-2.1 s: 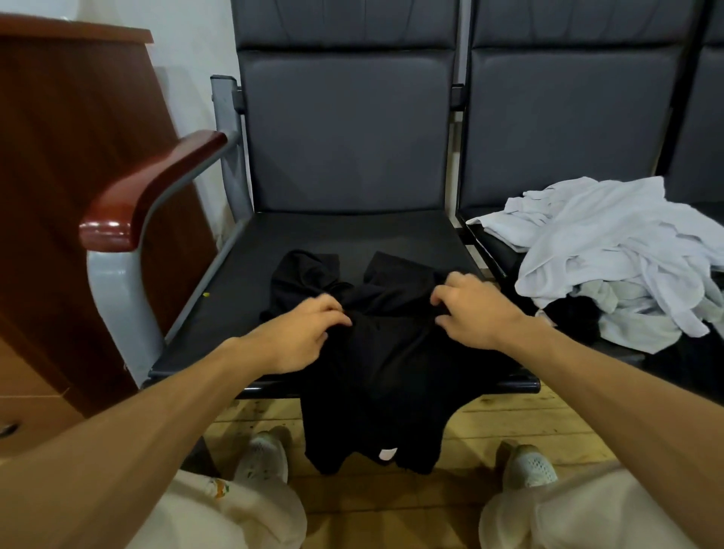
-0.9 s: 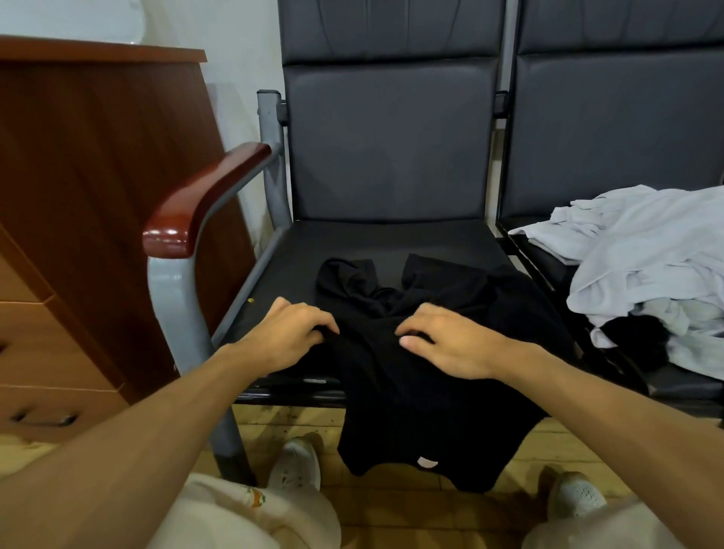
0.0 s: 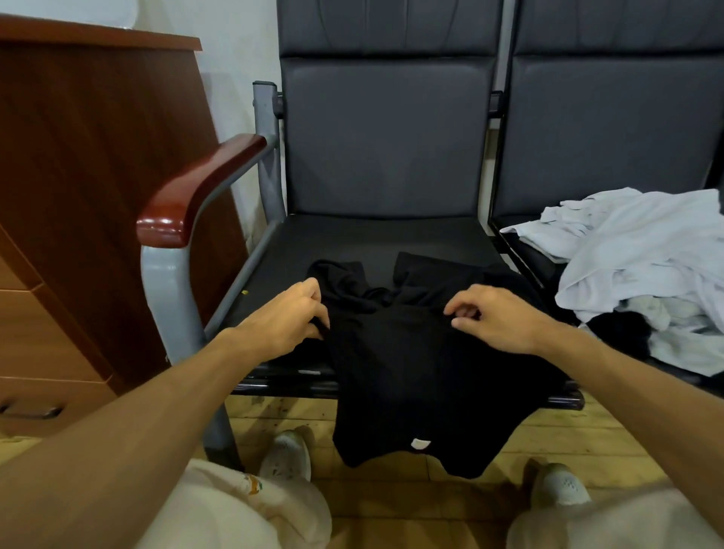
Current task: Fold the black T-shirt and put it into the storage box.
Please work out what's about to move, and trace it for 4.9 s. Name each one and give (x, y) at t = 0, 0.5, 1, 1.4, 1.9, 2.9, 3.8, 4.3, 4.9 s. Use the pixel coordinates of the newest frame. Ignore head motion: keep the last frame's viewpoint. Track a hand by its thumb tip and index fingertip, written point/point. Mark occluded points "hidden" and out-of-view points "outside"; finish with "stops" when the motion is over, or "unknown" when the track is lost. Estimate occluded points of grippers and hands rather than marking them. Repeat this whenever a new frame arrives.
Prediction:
black T-shirt: (413, 362) (428, 361) (425, 358) (420, 360) (397, 350) (408, 346) (503, 251) (471, 264) (471, 316)
left hand: (320, 331)/(329, 326) (318, 318)/(332, 315) (348, 288)/(352, 289) (334, 296)/(331, 298) (306, 289)/(294, 306) (313, 238)/(316, 244) outside outside (170, 40)/(209, 60)
right hand: (452, 324)/(443, 315) (556, 357)/(531, 348) (533, 364)/(506, 351) (510, 362)/(506, 356) (498, 307)/(508, 318) (484, 259)/(484, 266) outside outside outside

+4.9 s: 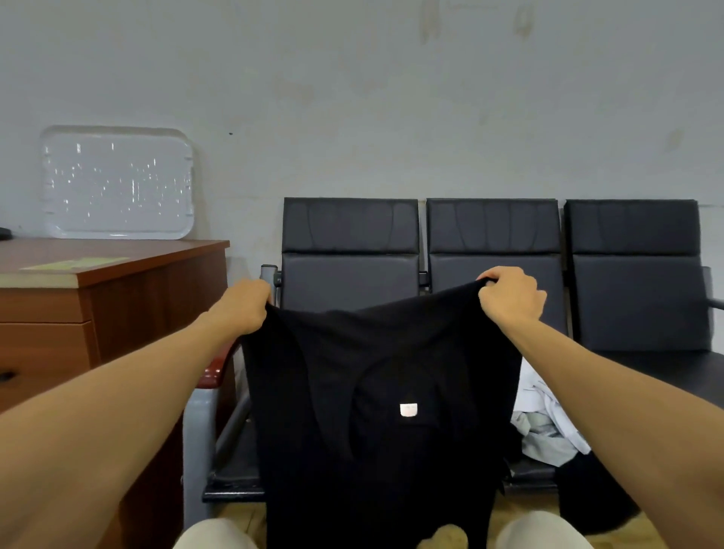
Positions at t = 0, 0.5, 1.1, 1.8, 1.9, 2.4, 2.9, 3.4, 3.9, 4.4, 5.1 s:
black T-shirt: (382, 421) (381, 418) (381, 412) (369, 437) (367, 437) (367, 447) (368, 458) (361, 446) (357, 446) (366, 424) (359, 418)
left hand: (254, 302)/(266, 304) (279, 310)/(286, 313) (282, 308)/(282, 319) (259, 327)/(267, 331) (262, 326)/(273, 335) (296, 341)/(286, 346) (312, 370)/(303, 367) (310, 365)/(302, 361) (309, 386)/(308, 375) (363, 489)/(352, 473) (354, 440)/(352, 447)
right hand: (497, 286)/(477, 280) (487, 287)/(476, 279) (495, 299)/(483, 286) (449, 310)/(463, 307) (452, 320)/(470, 317) (438, 324)/(450, 316) (413, 362)/(426, 352) (396, 357)/(407, 350) (388, 387)/(391, 374) (402, 474)/(411, 463) (420, 431)/(408, 437)

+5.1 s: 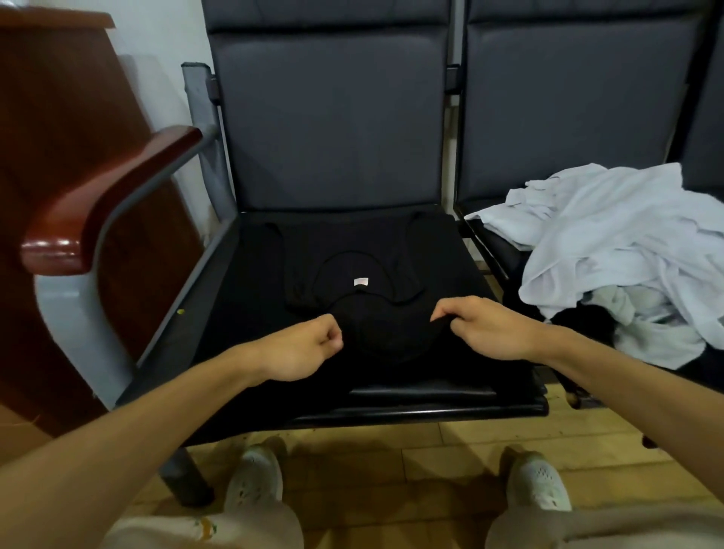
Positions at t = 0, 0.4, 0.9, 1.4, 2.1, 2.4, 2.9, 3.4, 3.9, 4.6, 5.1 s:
black T-shirt: (351, 306) (347, 306) (339, 308) (362, 301) (341, 296) (345, 292) (349, 294) (348, 298) (345, 303) (347, 297) (337, 339)
left hand: (344, 338)/(340, 348) (371, 366)/(344, 349) (432, 350)/(403, 302) (328, 330)/(338, 323) (194, 307)/(212, 310) (239, 317)/(235, 308) (232, 303)/(249, 287) (227, 317)/(236, 326) (226, 397)/(250, 386) (237, 302)/(235, 310) (210, 388)/(205, 397)
right hand: (451, 322)/(431, 334) (408, 296)/(429, 319) (418, 314)/(439, 333) (465, 283)/(461, 289) (493, 286)/(489, 277) (497, 275)/(496, 272) (512, 260)/(510, 262) (495, 278)/(495, 282) (494, 292)/(493, 290) (460, 280)/(462, 291) (468, 345)/(474, 358)

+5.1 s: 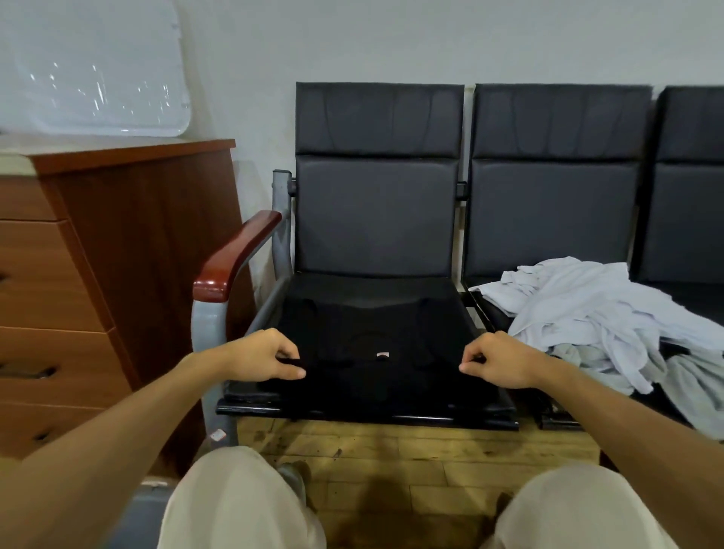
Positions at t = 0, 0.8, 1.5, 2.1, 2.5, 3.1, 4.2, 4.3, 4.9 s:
black T-shirt: (379, 353) (377, 328) (369, 332) (374, 353) (374, 354) (391, 353) (452, 355) (450, 355) (385, 362)
left hand: (303, 374)/(300, 379) (301, 284)/(295, 289) (313, 313)/(315, 291) (331, 364)/(333, 352) (297, 353)/(259, 337) (332, 328)/(330, 330) (444, 328)/(451, 320) (438, 344)/(435, 330) (368, 362)/(368, 356)
right hand: (460, 366)/(464, 375) (449, 275)/(457, 279) (415, 321)/(414, 307) (412, 371)/(406, 360) (404, 365)/(405, 359) (436, 340)/(433, 345) (534, 324)/(522, 318) (529, 326)/(516, 323) (448, 346)/(458, 356)

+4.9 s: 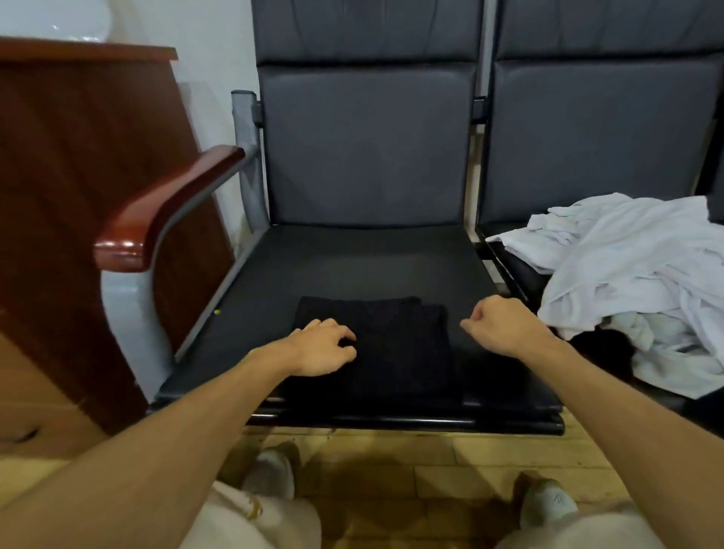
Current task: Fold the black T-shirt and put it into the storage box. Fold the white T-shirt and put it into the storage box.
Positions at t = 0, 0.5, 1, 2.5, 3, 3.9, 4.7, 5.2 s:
black T-shirt: (376, 349) (356, 349) (359, 347) outside outside hidden hidden hidden
white T-shirt: (605, 269) (605, 269) (605, 269) (605, 269) (605, 269) (605, 269) (622, 250) (554, 307)
left hand: (354, 345)/(356, 334) (314, 335)/(285, 329) (316, 321)/(319, 327) outside outside (438, 302)/(449, 306) (458, 305)/(479, 307) (389, 272)/(404, 273)
right hand: (462, 320)/(476, 332) (401, 335)/(427, 340) (405, 301)/(409, 302) outside outside (490, 326)/(487, 316) (556, 275)/(546, 263) (414, 255)/(395, 279)

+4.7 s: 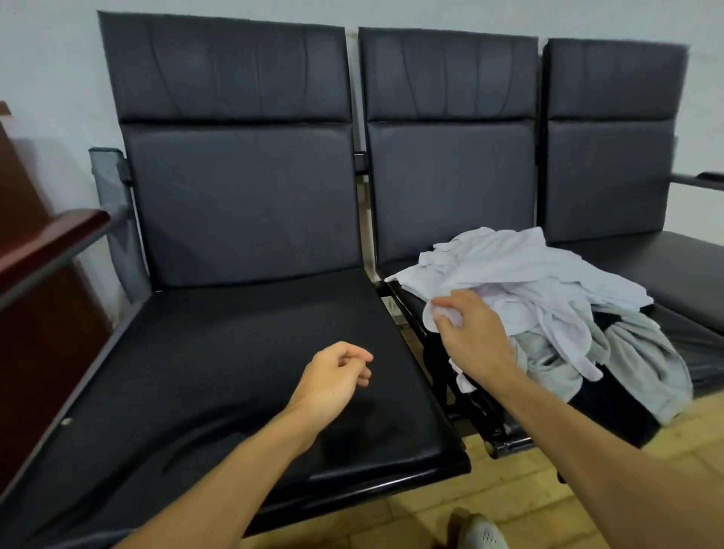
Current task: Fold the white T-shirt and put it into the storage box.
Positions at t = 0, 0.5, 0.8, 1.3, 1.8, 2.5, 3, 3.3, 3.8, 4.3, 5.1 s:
white T-shirt: (492, 277) (436, 349) (420, 353) (348, 373) (353, 383) (307, 423) (301, 439) (316, 430) (302, 393) (277, 396) (284, 419)
left hand: (356, 358)/(376, 357) (276, 339)/(295, 336) (239, 371)/(236, 347) (194, 395)/(206, 392) (245, 424)/(250, 417) (199, 365)/(216, 387) (219, 392)/(226, 366) (305, 446)/(316, 417) (292, 405)/(299, 393) (324, 429)/(313, 409) (298, 379)/(278, 383)
right hand: (440, 313)/(431, 302) (295, 322)/(277, 352) (273, 340)/(253, 379) (307, 439)/(307, 402) (348, 465)/(339, 411) (343, 339)/(342, 358) (312, 359)/(309, 333) (360, 444)/(348, 426) (354, 423)/(337, 406) (353, 368)/(333, 357) (319, 357)/(339, 380)

